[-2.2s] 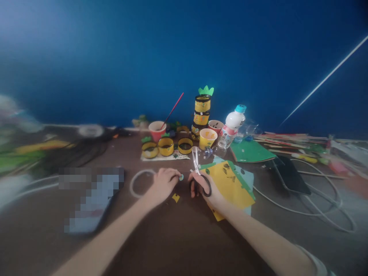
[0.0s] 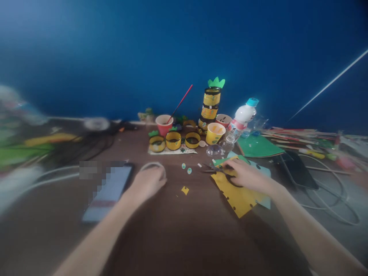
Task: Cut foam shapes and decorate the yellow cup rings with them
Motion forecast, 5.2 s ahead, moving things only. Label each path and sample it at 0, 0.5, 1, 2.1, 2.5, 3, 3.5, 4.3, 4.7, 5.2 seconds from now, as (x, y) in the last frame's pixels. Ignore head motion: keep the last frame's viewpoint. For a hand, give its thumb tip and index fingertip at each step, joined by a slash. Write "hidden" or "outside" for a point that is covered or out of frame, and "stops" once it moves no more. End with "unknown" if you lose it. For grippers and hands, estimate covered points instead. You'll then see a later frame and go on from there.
black-handled scissors: (220, 171) (213, 146) (207, 152) (205, 154) (220, 167) (220, 173) (219, 173) (219, 172) (226, 172) (218, 171)
white tape roll: (153, 174) (191, 168) (186, 171) (184, 173) (179, 173) (178, 175) (179, 177) (182, 178) (175, 171) (157, 171)
left hand: (166, 179)/(161, 182) (189, 182)/(192, 184) (185, 187)/(188, 187) (186, 188)/(195, 173) (180, 181)/(182, 158) (182, 184)/(187, 160) (184, 185)/(189, 162) (186, 189)/(190, 164) (179, 181)/(180, 153) (172, 177)/(180, 156)
right hand: (233, 177)/(223, 168) (207, 154)/(202, 147) (198, 166)/(199, 152) (196, 169)/(196, 156) (212, 171)/(205, 161) (219, 180)/(207, 170) (220, 180)/(208, 172) (222, 180)/(211, 173) (224, 178)/(213, 171) (229, 175)/(224, 175)

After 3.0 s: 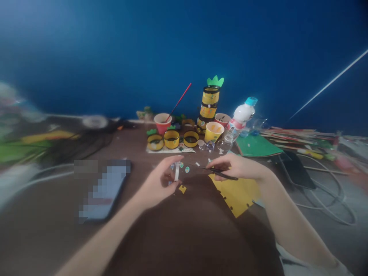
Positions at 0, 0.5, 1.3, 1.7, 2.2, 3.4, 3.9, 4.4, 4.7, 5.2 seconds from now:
white tape roll: (174, 174) (176, 176) (178, 177) (171, 170) (154, 170) stops
small pale blue oval eye cutout: (187, 169) (187, 169) (187, 169) (187, 169) (187, 169) (187, 168) (187, 167) (188, 164) (189, 166) (186, 162)
left hand: (179, 183)/(183, 159) (180, 184)/(185, 161) (182, 187)/(187, 163) (176, 180)/(177, 152) (169, 175)/(177, 155) (171, 171)/(177, 165) (185, 168)/(182, 160) (182, 166)/(184, 162) (185, 169)/(188, 162) (186, 169)/(184, 159)
right hand: (216, 179)/(204, 169) (216, 179)/(205, 171) (219, 179)/(208, 172) (221, 177)/(210, 171) (226, 174)/(222, 174) (189, 170)/(185, 171) (190, 165)/(187, 168) (191, 163)/(190, 165) (191, 164)/(189, 166) (190, 166)/(191, 162)

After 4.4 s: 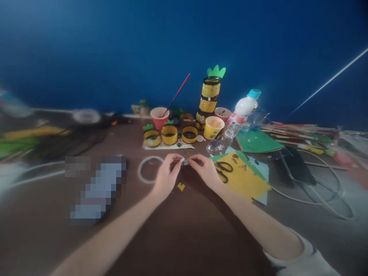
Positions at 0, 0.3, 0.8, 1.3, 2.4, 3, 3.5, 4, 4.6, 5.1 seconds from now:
left hand: (180, 163)/(182, 159) (183, 166)/(186, 159) (184, 167)/(182, 156) (185, 170)/(184, 156) (183, 166)/(181, 160) (183, 165)/(180, 160) (182, 164)/(179, 160) (184, 167)/(180, 160) (181, 169)/(184, 161) (164, 163)/(161, 165)
right hand: (190, 160)/(188, 162) (189, 162)/(188, 163) (189, 163)/(189, 159) (192, 161)/(189, 162) (188, 169)/(185, 172) (189, 169)/(184, 172) (187, 170)/(183, 172) (189, 164)/(188, 163) (192, 159)/(192, 161) (189, 163)/(188, 163)

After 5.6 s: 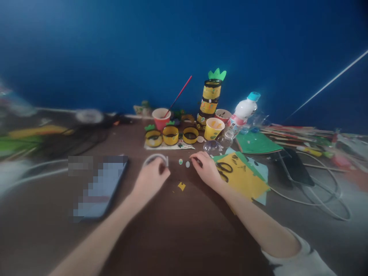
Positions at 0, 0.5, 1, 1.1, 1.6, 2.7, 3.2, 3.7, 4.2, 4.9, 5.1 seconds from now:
black-handled scissors: (220, 169) (220, 169) (220, 169) (220, 169) (213, 167) (215, 169) (208, 169) (208, 169) (208, 168) (206, 169) (206, 169)
white tape roll: (155, 165) (171, 166) (173, 168) (174, 168) (171, 168) (166, 170) (169, 174) stops
left hand: (166, 169)/(165, 170) (177, 175)/(179, 172) (180, 177)/(178, 169) (180, 179)/(183, 172) (177, 176)/(186, 168) (171, 169)/(172, 154) (173, 174)/(177, 158) (174, 174)/(178, 160) (174, 174)/(179, 161) stops
right hand: (194, 159)/(190, 160) (187, 165)/(180, 159) (186, 165)/(184, 165) (186, 166)/(184, 166) (213, 168)/(212, 163) (219, 170)/(206, 166) (214, 173)/(202, 168) (213, 172)/(201, 167) (212, 173)/(201, 167) stops

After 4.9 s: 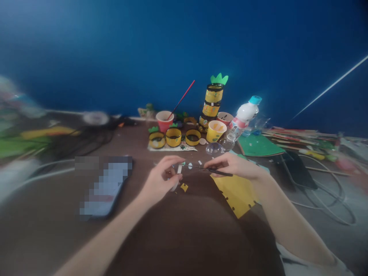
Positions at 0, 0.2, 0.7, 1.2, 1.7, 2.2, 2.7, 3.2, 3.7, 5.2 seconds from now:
black-handled scissors: (209, 170) (209, 170) (209, 170) (217, 172) (220, 171) stops
white tape roll: (175, 176) (175, 175) (175, 175) (164, 165) (151, 168) stops
small pale blue oval eye cutout: (183, 163) (183, 163) (183, 163) (183, 163) (183, 163) (182, 163) (185, 165) (184, 167) (182, 170) (180, 171)
left hand: (179, 176)/(184, 163) (179, 176)/(184, 163) (180, 177)/(185, 163) (168, 169)/(173, 150) (168, 167)/(175, 152) (168, 165)/(172, 158) (178, 170)/(179, 165) (178, 171)/(181, 162) (180, 173)/(181, 157) (181, 173)/(177, 162)
right hand: (212, 174)/(202, 168) (212, 174)/(202, 168) (212, 174)/(202, 168) (223, 176)/(212, 171) (228, 171)/(224, 171) (187, 169)/(182, 163) (187, 164)/(186, 165) (185, 169)/(184, 166) (184, 171)/(182, 163) (185, 172)/(180, 167)

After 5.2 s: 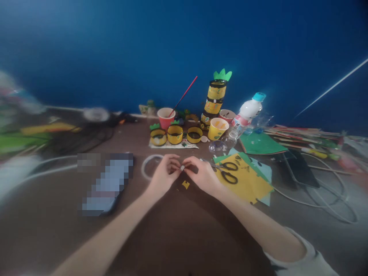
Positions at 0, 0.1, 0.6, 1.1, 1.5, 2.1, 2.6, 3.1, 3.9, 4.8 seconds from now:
left hand: (183, 170)/(179, 159) (183, 170)/(179, 159) (182, 170)/(179, 158) (181, 170)/(178, 159) (179, 167)/(181, 166) (181, 168)/(181, 168) (182, 168)/(182, 170) (183, 170)/(183, 168) (180, 168)/(182, 171) (181, 167)/(181, 167)
right hand: (187, 169)/(182, 164) (187, 170)/(182, 165) (187, 170)/(182, 164) (186, 167)/(186, 168) (187, 165)/(186, 165) (187, 165)/(187, 165) (186, 166)/(186, 166) (186, 165)/(187, 166) (186, 168)/(180, 168) (206, 152)/(203, 155)

